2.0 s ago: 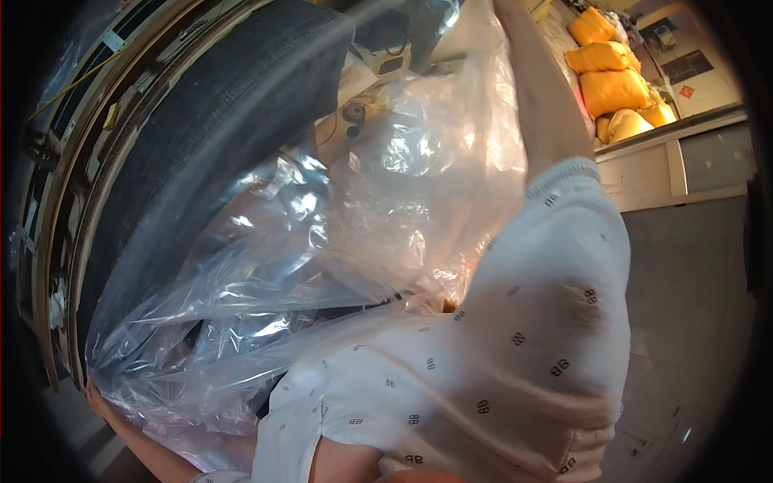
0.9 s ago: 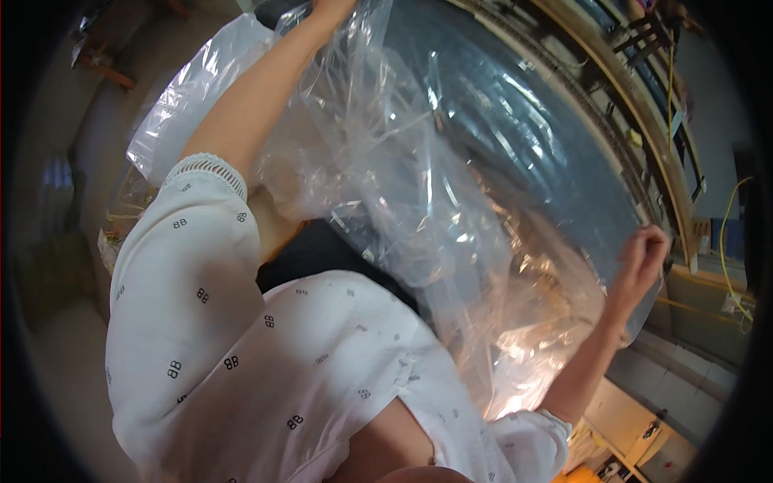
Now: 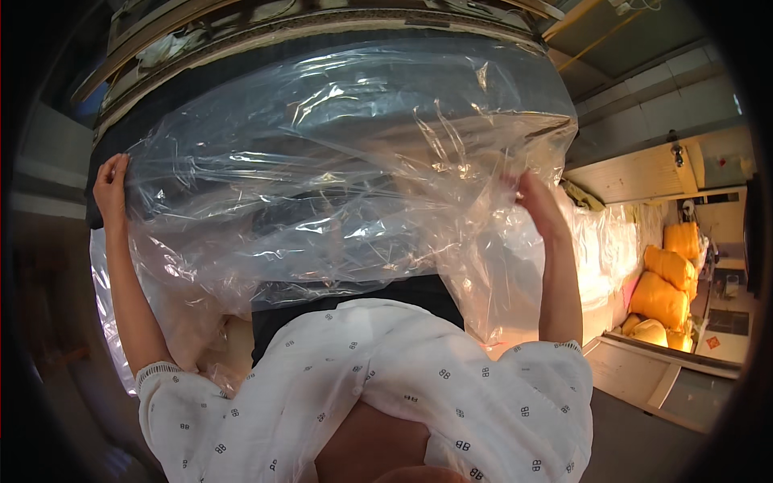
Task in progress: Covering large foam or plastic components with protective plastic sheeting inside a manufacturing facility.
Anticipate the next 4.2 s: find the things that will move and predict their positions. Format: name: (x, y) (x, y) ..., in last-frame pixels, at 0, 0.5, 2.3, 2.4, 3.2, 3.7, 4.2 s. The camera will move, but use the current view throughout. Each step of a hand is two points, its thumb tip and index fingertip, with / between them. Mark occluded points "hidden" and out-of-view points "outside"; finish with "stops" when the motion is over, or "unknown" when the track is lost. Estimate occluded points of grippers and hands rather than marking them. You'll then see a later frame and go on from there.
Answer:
large clear plastic sheet: (344, 181) (348, 161) (334, 143) (328, 141) (336, 140) (336, 129) (327, 167)
left hand: (126, 154)/(124, 152) (117, 165)/(114, 163) (58, 232)/(57, 225) (49, 220)/(48, 213) (125, 98)/(125, 101) (124, 99)/(126, 102) (30, 285)/(28, 279)
right hand: (521, 177)/(504, 178) (487, 84)/(490, 72) (508, 8)/(505, 8) (523, 1)/(519, 1) (496, 26)/(508, 32) (522, 23)/(521, 32) (436, 68)/(439, 62)

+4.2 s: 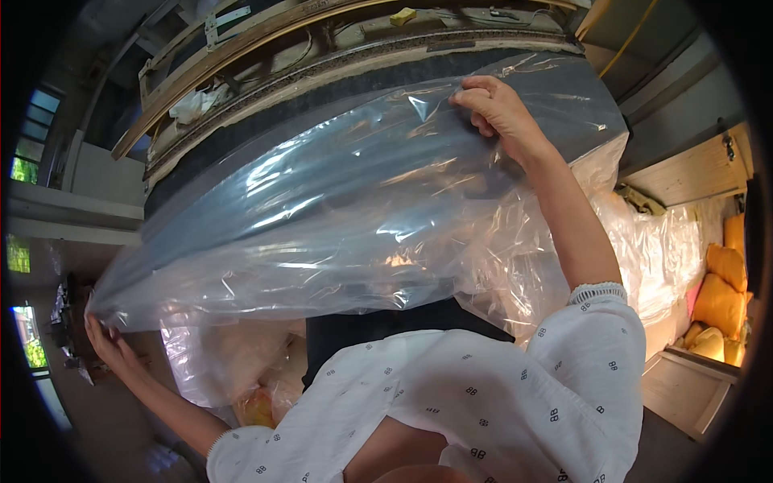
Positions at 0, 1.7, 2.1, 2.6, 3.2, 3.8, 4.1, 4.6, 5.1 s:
large clear plastic sheet: (362, 217) (447, 179) (430, 209) (450, 182) (407, 184) (318, 233) (335, 216) (336, 208) (409, 233)
left hand: (89, 319)/(87, 313) (178, 163)/(173, 150) (113, 256)/(111, 260) (126, 220)/(126, 220) (116, 253)/(110, 253) (128, 212)/(132, 212) (134, 200)/(133, 200) (138, 211)/(137, 213) (153, 186)/(152, 187)
right hand: (460, 98)/(465, 87) (575, 86)/(584, 68) (616, 124)/(616, 116) (631, 72)/(648, 63) (572, 70)/(579, 62) (478, 236)/(483, 233) (436, 230)/(442, 215) (548, 291)/(577, 228) unknown

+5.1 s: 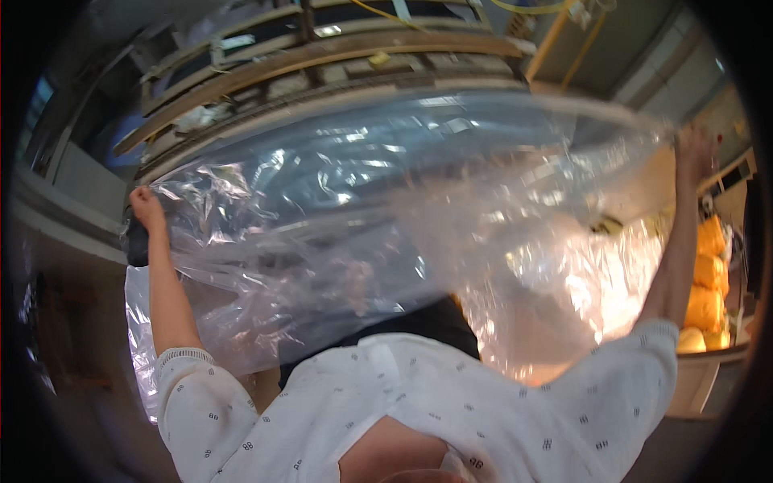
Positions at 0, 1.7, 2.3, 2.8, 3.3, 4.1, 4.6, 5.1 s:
large clear plastic sheet: (380, 217) (383, 198) (357, 241) (332, 233) (313, 208) (300, 209) (333, 186) (371, 214)
left hand: (141, 189)/(139, 191) (101, 255)/(94, 256) (82, 289)/(87, 280) (87, 300)/(87, 296) (144, 174)/(145, 174) (129, 182)/(133, 181) (111, 204)/(111, 205) (156, 187)/(156, 181)
right hand: (680, 133)/(691, 129) (553, 88)/(561, 85) (462, 158)/(458, 135) (471, 97)/(473, 96) (517, 83)/(518, 83) (523, 70)/(523, 70) (511, 93)/(518, 91) (498, 121)/(511, 109)

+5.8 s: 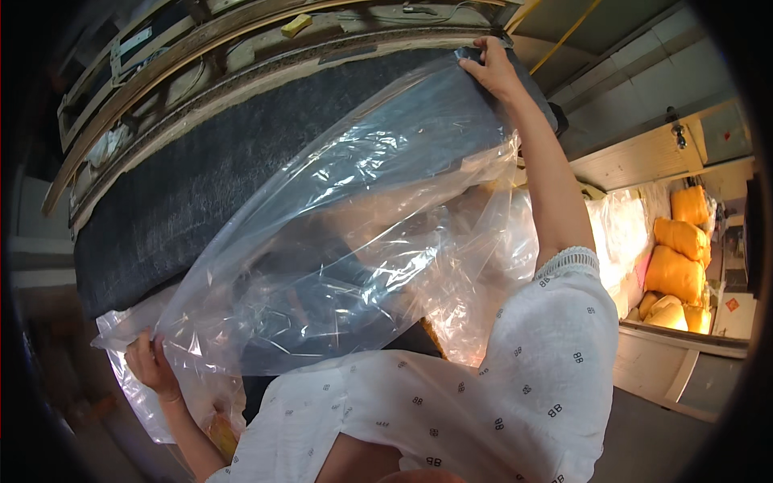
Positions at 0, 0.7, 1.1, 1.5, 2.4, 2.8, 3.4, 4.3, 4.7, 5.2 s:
large clear plastic sheet: (350, 248) (278, 213) (276, 205) (279, 216) (220, 225) (180, 270) (198, 317) (334, 211) (303, 189) (296, 184)
left hand: (149, 337)/(142, 333) (87, 221)/(89, 220) (92, 184)/(93, 189) (88, 196)/(88, 202) (341, 315)/(332, 293) (96, 374)/(94, 361) (153, 356)/(152, 309) (78, 257)/(75, 253) (67, 289)/(65, 289) (153, 227)/(159, 198)
right hand: (462, 61)/(473, 46) (427, 30)/(431, 32) (430, 27)/(444, 26) (448, 21)/(463, 30) (434, 32)/(435, 35) (230, 179)/(233, 166) (241, 344)/(208, 326) (608, 127)/(611, 128) (484, 78)/(501, 61) (563, 155)/(560, 155)

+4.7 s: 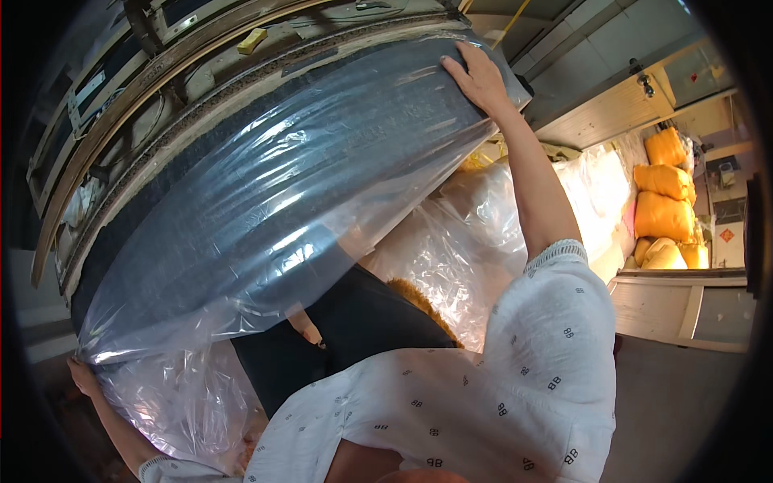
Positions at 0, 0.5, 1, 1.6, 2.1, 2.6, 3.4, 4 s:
large clear plastic sheet: (284, 205) (278, 201) (304, 173) stops
large clear plastic sheet: hidden hidden (505, 230) (518, 234) (544, 233) (547, 238) (541, 235) (513, 273)
left hand: (74, 357)/(71, 358) (145, 276)/(145, 244) (172, 245)/(165, 216) (172, 239)/(163, 211) (499, 222)/(513, 196) (487, 207)/(485, 209) (501, 221)/(494, 221) (326, 239)/(332, 237)
right hand: (445, 60)/(458, 41) (533, 122)/(530, 122) (483, 205)/(484, 217) (508, 227)/(503, 226) (535, 235)/(530, 234) (525, 254)/(523, 256) (515, 265)/(511, 260) (571, 204)/(576, 190)

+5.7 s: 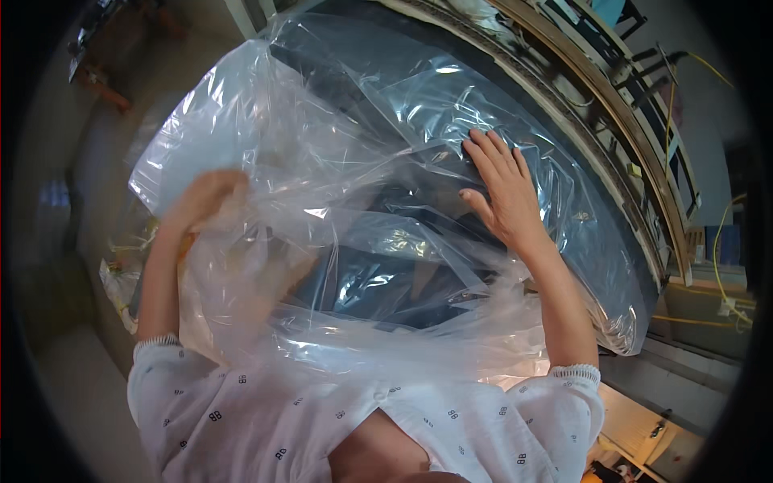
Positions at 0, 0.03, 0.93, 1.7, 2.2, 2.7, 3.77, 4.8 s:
large clear plastic sheet: (356, 248) (357, 245) (371, 203) (402, 195) (419, 263) (472, 280) (504, 241) (472, 189)
left hand: (232, 180)/(242, 175) (245, 155)/(255, 150) (321, 36)/(316, 35) (300, 17)/(301, 17) unknown
right hand: (468, 192)/(473, 145) (467, 191)/(472, 144) (538, 199)/(531, 205) (552, 214)/(543, 213) (514, 322)/(514, 319) (631, 351)/(631, 338) (680, 277)/(680, 272) (664, 273)/(664, 277)

